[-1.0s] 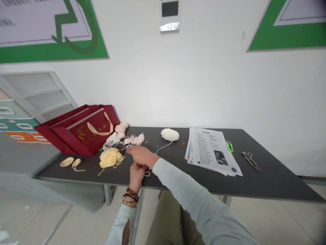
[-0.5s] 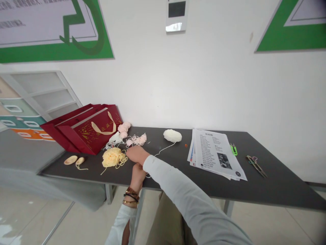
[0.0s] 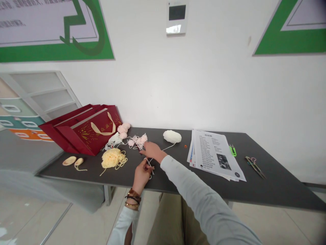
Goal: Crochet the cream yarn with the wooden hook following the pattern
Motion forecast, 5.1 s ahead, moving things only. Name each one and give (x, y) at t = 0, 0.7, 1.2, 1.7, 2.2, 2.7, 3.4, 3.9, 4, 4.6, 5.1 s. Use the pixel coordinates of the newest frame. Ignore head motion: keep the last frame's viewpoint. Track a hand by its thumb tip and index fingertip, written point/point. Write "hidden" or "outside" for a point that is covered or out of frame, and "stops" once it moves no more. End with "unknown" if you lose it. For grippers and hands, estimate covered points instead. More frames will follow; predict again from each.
dark wooden crochet hook: hidden (151, 145) (165, 142) (173, 143) (182, 144) (192, 145) (206, 170) (196, 173) (196, 175) (197, 179) (217, 174)
cream yarn strand: (149, 165) (148, 164) (151, 154) (144, 148) (166, 156) (170, 154) (174, 158) (181, 160) (181, 160) (182, 162) (181, 165)
tangled pink yarn bundle: (139, 142) (142, 140) (142, 140) (145, 136) (142, 139) stops
left hand: (154, 167)/(152, 162) (152, 164)/(146, 154) (155, 152)/(152, 146) (150, 134)/(148, 132) (173, 160)/(168, 148) (176, 156)/(169, 144) (181, 161)/(174, 148) (188, 163)/(180, 150) (188, 164)/(180, 150) (190, 168)/(180, 152) (189, 170)/(181, 153)
right hand: (141, 153)/(145, 148) (153, 144)/(153, 140) (170, 137)/(168, 139) unknown

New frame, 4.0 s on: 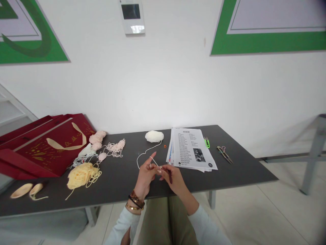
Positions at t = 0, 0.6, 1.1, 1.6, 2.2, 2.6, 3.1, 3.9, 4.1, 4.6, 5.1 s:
dark wooden crochet hook: (169, 175) (170, 180) (187, 170) (177, 169) (171, 166) (180, 173) (186, 192) (186, 186) (187, 191) (180, 187) (193, 196)
cream yarn strand: (155, 163) (155, 165) (155, 168) (159, 170) (163, 173) (163, 172) (170, 182) (163, 178) (163, 178) (166, 186) (168, 188)
left hand: (161, 166)/(155, 153) (161, 170)/(155, 154) (161, 172)/(156, 156) (166, 180)/(163, 160) (166, 184)/(170, 167) (166, 179)/(167, 159) (174, 190)/(175, 166) (168, 184)/(160, 164) (167, 185)/(160, 164) (168, 192)/(171, 171) (173, 192)/(170, 169)
right hand: (159, 171)/(158, 171) (159, 174)/(159, 179) (185, 162)/(176, 164) (169, 170)/(170, 171) (168, 162)/(168, 171) (178, 169)/(175, 175) (190, 187)/(184, 189) (185, 184)/(180, 182) (180, 190)/(180, 186) (184, 180)/(182, 184) (190, 190)/(188, 197)

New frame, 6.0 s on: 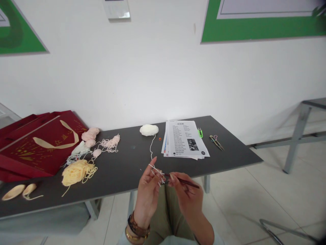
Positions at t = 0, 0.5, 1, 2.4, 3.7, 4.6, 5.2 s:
dark wooden crochet hook: (181, 180) (170, 188) (174, 173) (176, 175) (175, 174) (174, 175) (175, 177)
left hand: (161, 173)/(155, 158) (158, 173)/(156, 158) (157, 174)/(159, 161) (161, 173)/(163, 162) (166, 178)/(164, 161) (164, 179)/(164, 163) (164, 180)/(158, 156)
right hand: (172, 180)/(172, 176) (167, 190)/(163, 181) (176, 171)/(171, 171) (177, 172)/(172, 175) (178, 169)/(174, 172) (177, 169)/(173, 173) (177, 173)/(173, 176)

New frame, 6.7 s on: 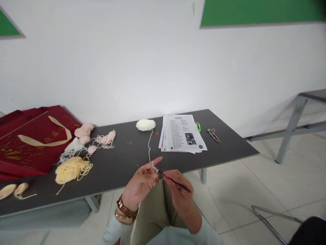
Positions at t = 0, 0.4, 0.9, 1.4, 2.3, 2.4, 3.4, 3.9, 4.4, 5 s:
dark wooden crochet hook: (174, 182) (173, 166) (170, 155) (169, 140) (160, 143) (160, 144) (148, 146) (148, 146) (149, 147) (150, 148)
cream yarn strand: (154, 169) (152, 168) (151, 161) (151, 147) (150, 141) (149, 140) (143, 138) stops
pattern sheet with dark photo: (184, 133) (184, 133) (184, 133) (184, 133) (184, 133) (184, 133) (185, 130) (184, 130) (185, 130) (194, 126)
red-bordered pattern sheet: hidden hidden hidden hidden hidden hidden hidden hidden (168, 138) (161, 137)
left hand: (156, 177)/(160, 159) (153, 175)/(160, 157) (150, 166)/(159, 151) (150, 150)/(156, 139) (153, 144)/(153, 131) (153, 143)/(151, 130) (144, 139)/(143, 129) (143, 139)/(142, 130) (143, 139)/(143, 130) (146, 140)/(146, 132)
right hand: (167, 180)/(165, 176) (175, 164)/(171, 164) (173, 153)/(169, 154) (169, 138)/(166, 140) (159, 140)/(159, 143) (158, 140)/(157, 144) (182, 143)/(173, 131) (172, 148)/(174, 144) (176, 137)/(176, 138) (217, 105)/(218, 101)

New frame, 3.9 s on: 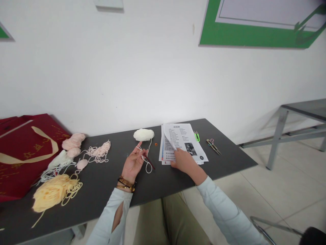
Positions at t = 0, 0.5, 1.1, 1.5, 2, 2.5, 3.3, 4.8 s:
dark wooden crochet hook: (148, 161) (148, 161) (150, 163) (153, 164) (154, 164) (153, 163) (153, 163) (166, 162)
cream yarn strand: (141, 151) (141, 151) (143, 152) (146, 155) (147, 154) (147, 154) (146, 154) (159, 155)
pattern sheet with dark photo: (184, 141) (185, 141) (197, 139) (195, 143) (186, 160) (183, 158) (178, 156) hidden
pattern sheet with gray illustration: hidden hidden (197, 122) (199, 126) (195, 132) (197, 144) (192, 143) (176, 142)
red-bordered pattern sheet: hidden (169, 150) (161, 149) (166, 153) (164, 154) (164, 153) (162, 154) (175, 167)
left hand: (142, 153)/(141, 142) (143, 153)/(142, 142) (146, 154)/(145, 144) (150, 155)/(149, 147) (150, 155)/(150, 145) (149, 155)/(149, 146) (148, 154)/(148, 146) (157, 147)/(160, 147)
right hand: (173, 161)/(175, 157) (178, 150)/(177, 150) (222, 121)/(222, 116) (222, 147)/(216, 137) (204, 156)/(193, 150) (201, 164)/(194, 156) (203, 165)/(191, 153) (188, 165)/(193, 145)

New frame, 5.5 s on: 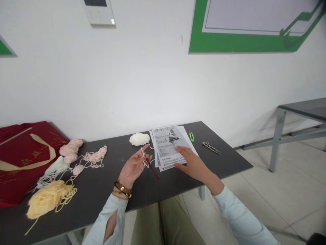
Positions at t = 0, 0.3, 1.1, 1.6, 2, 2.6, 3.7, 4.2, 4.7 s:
dark wooden crochet hook: (152, 169) (162, 173) (166, 159) (167, 165) (162, 166) (159, 171) (164, 170) stops
cream yarn strand: (145, 156) (150, 157) (148, 155) (146, 155) (147, 157) (152, 166) (146, 166) stops
left hand: (145, 158)/(147, 144) (152, 160)/(151, 144) (155, 157)/(153, 144) (153, 160)/(144, 143) (154, 163)/(144, 145) (154, 173)/(156, 150) (157, 174)/(148, 150) (155, 174)/(142, 151) (156, 178)/(143, 151)
right hand: (177, 164)/(175, 149) (153, 173)/(157, 155) (164, 156)/(164, 156) (164, 163)/(163, 160) (163, 166)/(162, 163) (163, 163)/(160, 167) (165, 167)/(163, 167) (165, 169)/(163, 171) (164, 170)/(163, 169)

